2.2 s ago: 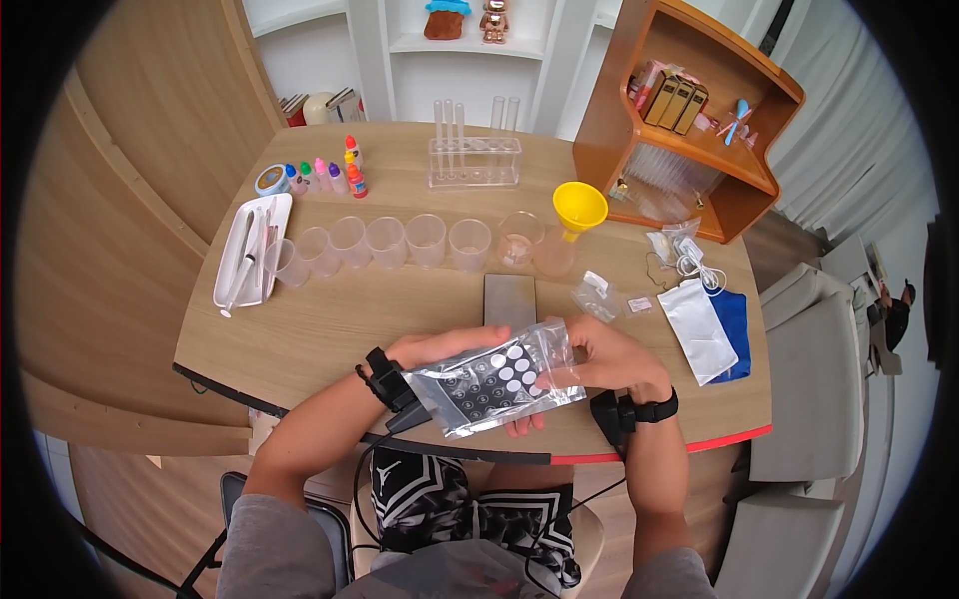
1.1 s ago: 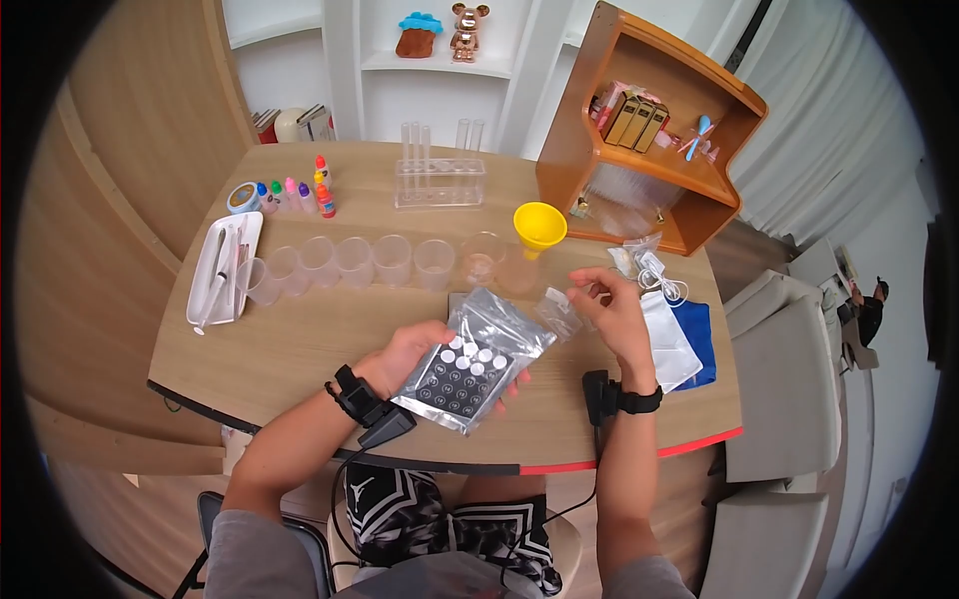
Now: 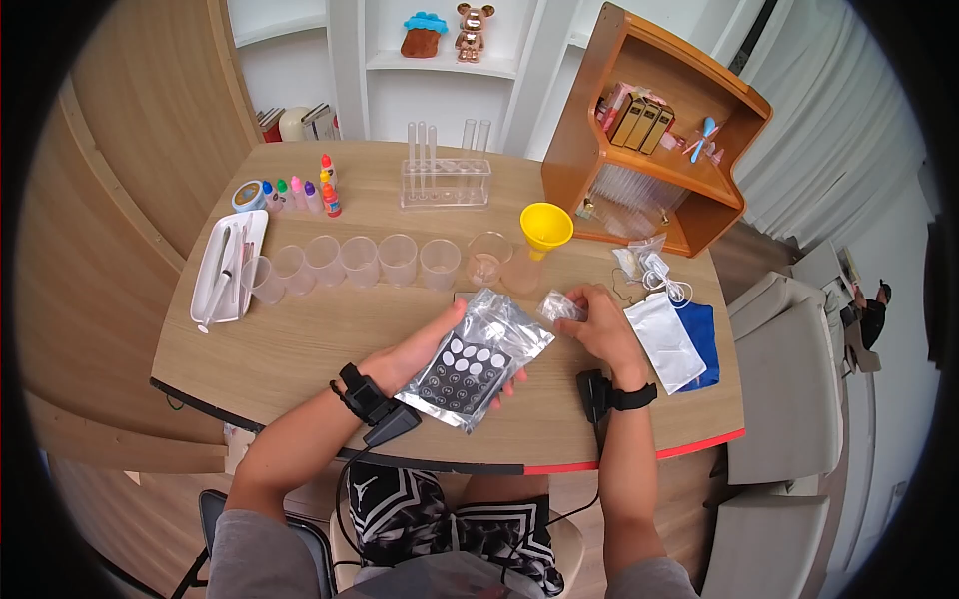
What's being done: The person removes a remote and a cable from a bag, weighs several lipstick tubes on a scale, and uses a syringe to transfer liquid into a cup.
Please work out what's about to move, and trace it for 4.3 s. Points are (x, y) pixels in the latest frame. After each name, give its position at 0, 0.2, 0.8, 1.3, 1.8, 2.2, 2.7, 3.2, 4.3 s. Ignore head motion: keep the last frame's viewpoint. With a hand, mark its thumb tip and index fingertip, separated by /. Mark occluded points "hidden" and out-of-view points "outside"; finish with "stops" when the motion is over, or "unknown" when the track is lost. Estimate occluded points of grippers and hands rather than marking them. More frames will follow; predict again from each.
silver foil bag with remote: (475, 361) (478, 360) (476, 365) (475, 378) (467, 391) (464, 387) (464, 372) (470, 393) (465, 397)
clear plastic accessory packet: (562, 308) (560, 311) (574, 307) (568, 337) (551, 352) (547, 340) (545, 325) (522, 367) (504, 383)
left hand: (459, 290)/(521, 345) (458, 289)/(521, 343) (465, 297)/(523, 351) (480, 319)/(525, 375) (488, 344)/(527, 387) (487, 333)/(531, 375) (479, 324)/(531, 355) (495, 348)/(531, 389) (487, 345)/(523, 381)
right hand: (562, 324)/(573, 299) (558, 328)/(570, 302) (580, 307)/(575, 297) (567, 340)/(563, 329) (554, 361)/(533, 351) (531, 351)/(523, 330) (551, 310)/(536, 313) (530, 382)/(515, 368) (528, 393)/(500, 379)

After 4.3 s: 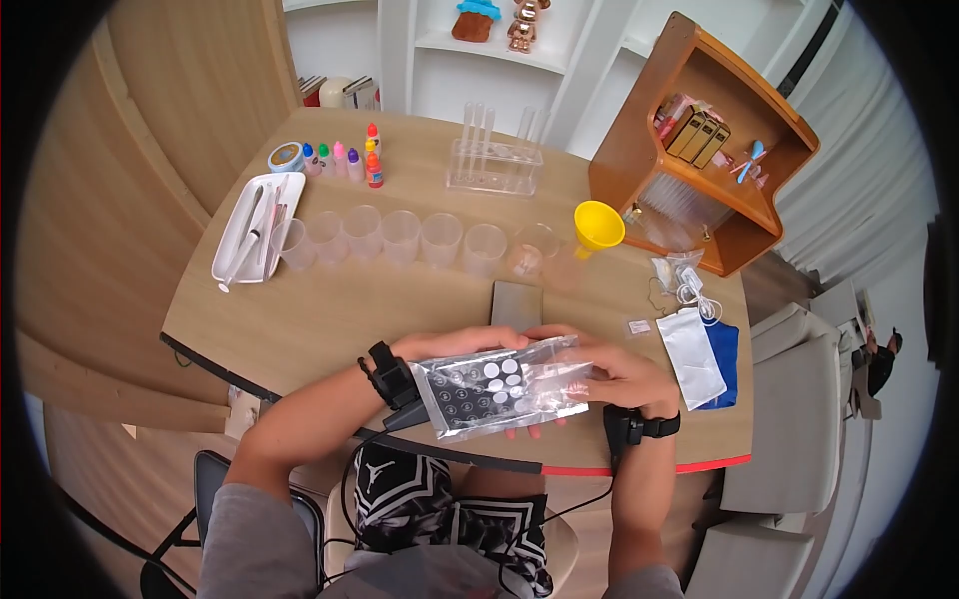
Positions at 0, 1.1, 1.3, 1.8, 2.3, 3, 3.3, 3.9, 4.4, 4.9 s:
silver foil bag with remote: (499, 389) (529, 370) (530, 370) (526, 371) (528, 368) (516, 375) (514, 376) (510, 382) stops
clear plastic accessory packet: (551, 380) (568, 362) (570, 362) (556, 364) (555, 362) (531, 376) (517, 381) (507, 387) (500, 387) (493, 386)
right hand: (566, 393)/(538, 375) (586, 355)/(569, 345) (597, 353)/(579, 349) (577, 366)/(562, 358) (586, 360)/(573, 351) (564, 386)/(565, 371) (553, 383)/(556, 363) (549, 395)/(554, 377) (554, 391)/(542, 375) (559, 392)/(539, 385)

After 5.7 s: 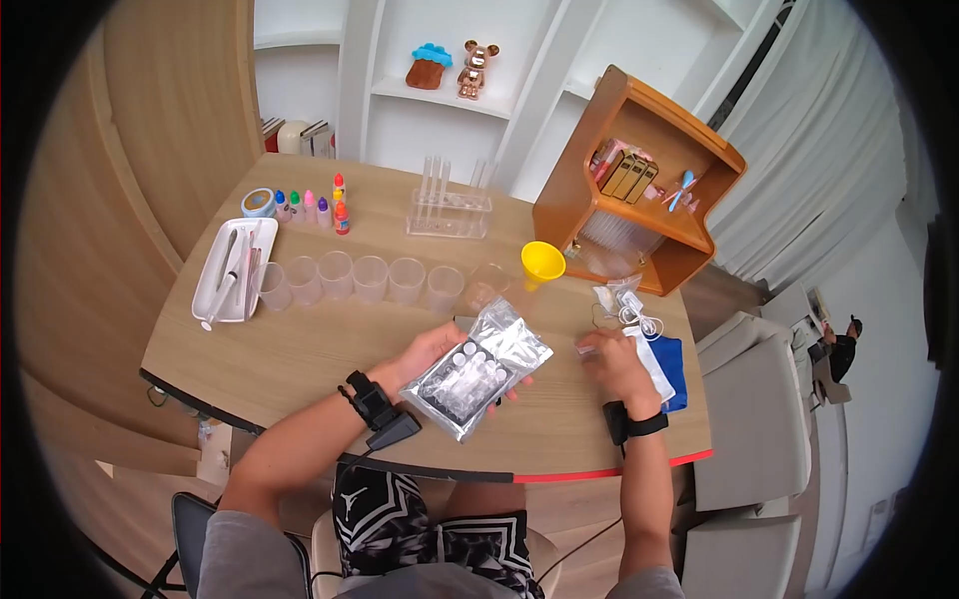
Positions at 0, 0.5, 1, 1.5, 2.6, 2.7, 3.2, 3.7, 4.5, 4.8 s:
silver foil bag with remote: (475, 370) (473, 365) (471, 381) (472, 382) (470, 399) (472, 399) (474, 404) (476, 399) (474, 396) (476, 386)
tiny clear packet with label: (586, 350) (590, 319) (539, 333) (534, 341) (511, 386) (511, 388) (508, 397) hidden hidden hidden
left hand: (473, 337)/(525, 347) (475, 322)/(518, 346) (475, 337)/(524, 366) (476, 336)/(523, 365) (487, 354)/(523, 393) (489, 356)/(524, 397) (495, 362)/(523, 405) (491, 354)/(523, 393) (488, 348)/(523, 391) (485, 337)/(526, 377)
right hand: (594, 360)/(587, 346) (597, 324)/(597, 298) (552, 338)/(549, 315) (550, 337)/(546, 333) (530, 397)/(526, 383) (530, 397)/(525, 384) (538, 401)/(521, 394) (550, 378)/(516, 397) (595, 333)/(571, 345) (644, 295)/(647, 290)

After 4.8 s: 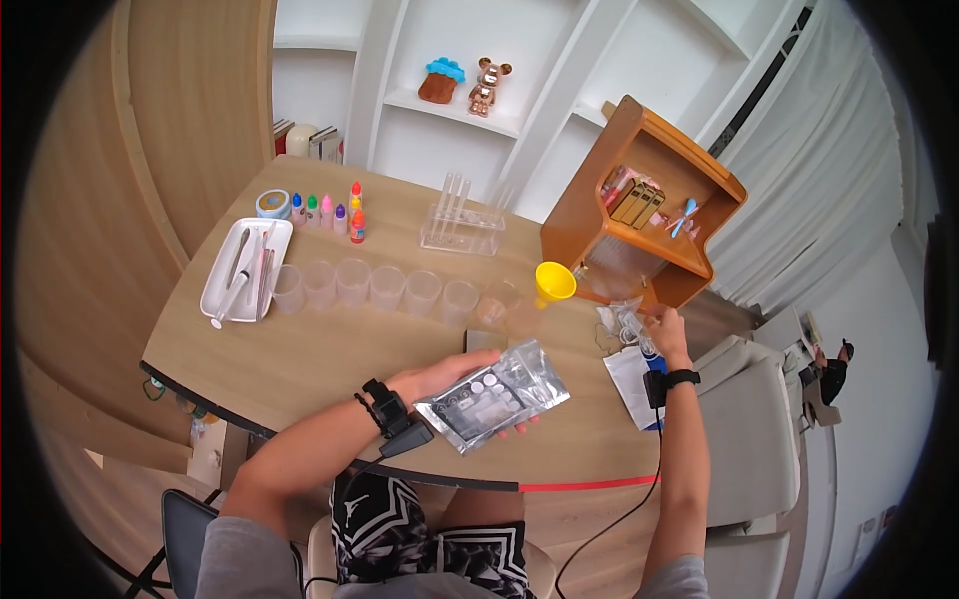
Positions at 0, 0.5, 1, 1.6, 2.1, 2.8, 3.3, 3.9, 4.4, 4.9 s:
small white printed packet: (634, 325) (624, 325) (631, 328) (631, 331) (653, 326) (593, 367) (534, 373) (519, 383) hidden hidden
right hand: (644, 316)/(647, 312) (623, 333)/(632, 320) (633, 327)/(638, 331) (637, 341)/(640, 324) (654, 332)/(654, 329) (588, 353)/(579, 338) (556, 363)/(567, 342) (540, 368)/(551, 345) (623, 315)/(618, 307) (615, 327)/(622, 313)

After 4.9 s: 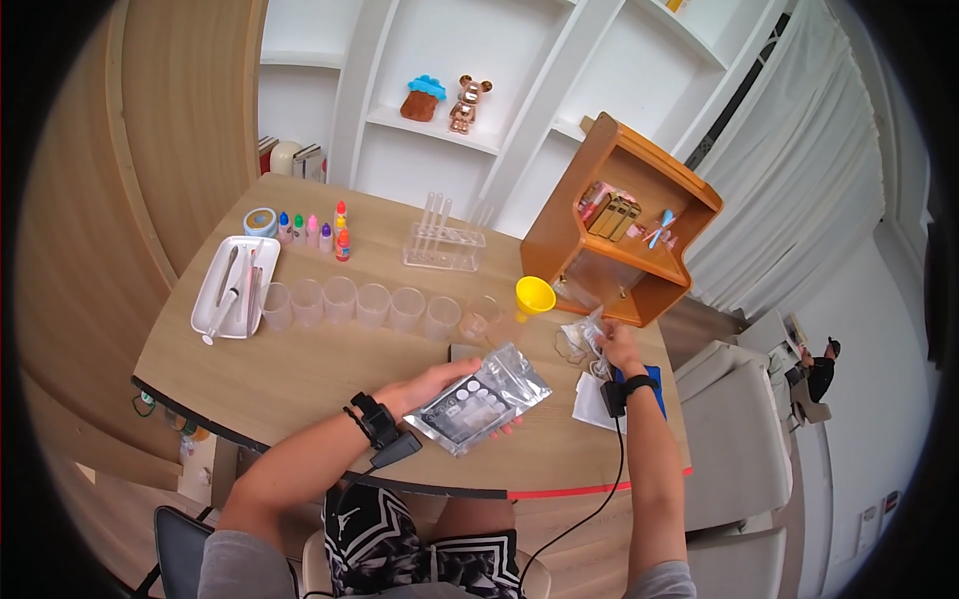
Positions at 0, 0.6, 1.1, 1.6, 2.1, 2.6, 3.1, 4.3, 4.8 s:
small zip bag with white label: (595, 325) (626, 321) (613, 345) (614, 333) hidden hidden hidden (599, 333) (599, 333)
small clear packet with white item: (571, 334) (571, 334) (571, 334) (571, 334) (570, 332) (587, 320) (558, 357) (521, 394) (524, 381)
right hand: (596, 337)/(603, 324) (628, 324)/(629, 319) (623, 346)/(613, 336) (614, 341)/(610, 337) (576, 341)/(573, 324) (586, 325)/(597, 316) (563, 356)/(573, 344) (534, 398)/(525, 389) (540, 383)/(537, 365)

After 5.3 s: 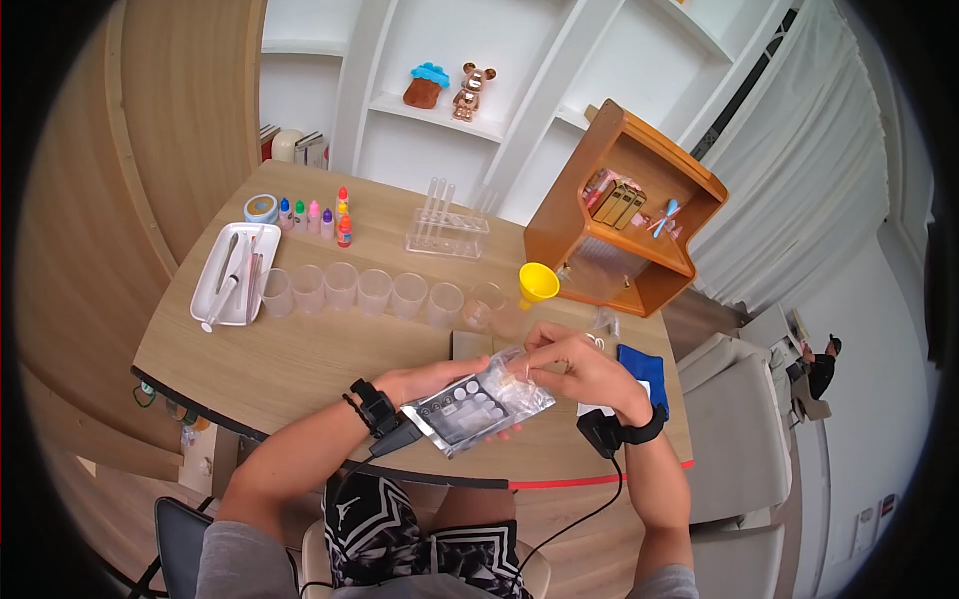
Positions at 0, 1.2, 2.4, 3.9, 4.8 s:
left hand: (490, 356)/(524, 399) (489, 353)/(521, 403) (491, 354)/(526, 408) (496, 365)/(520, 399) (496, 380)/(515, 373)
right hand: (532, 378)/(516, 366) (522, 400)/(498, 392) (507, 397)/(510, 396) (593, 342)/(585, 342) (631, 329)/(620, 321)

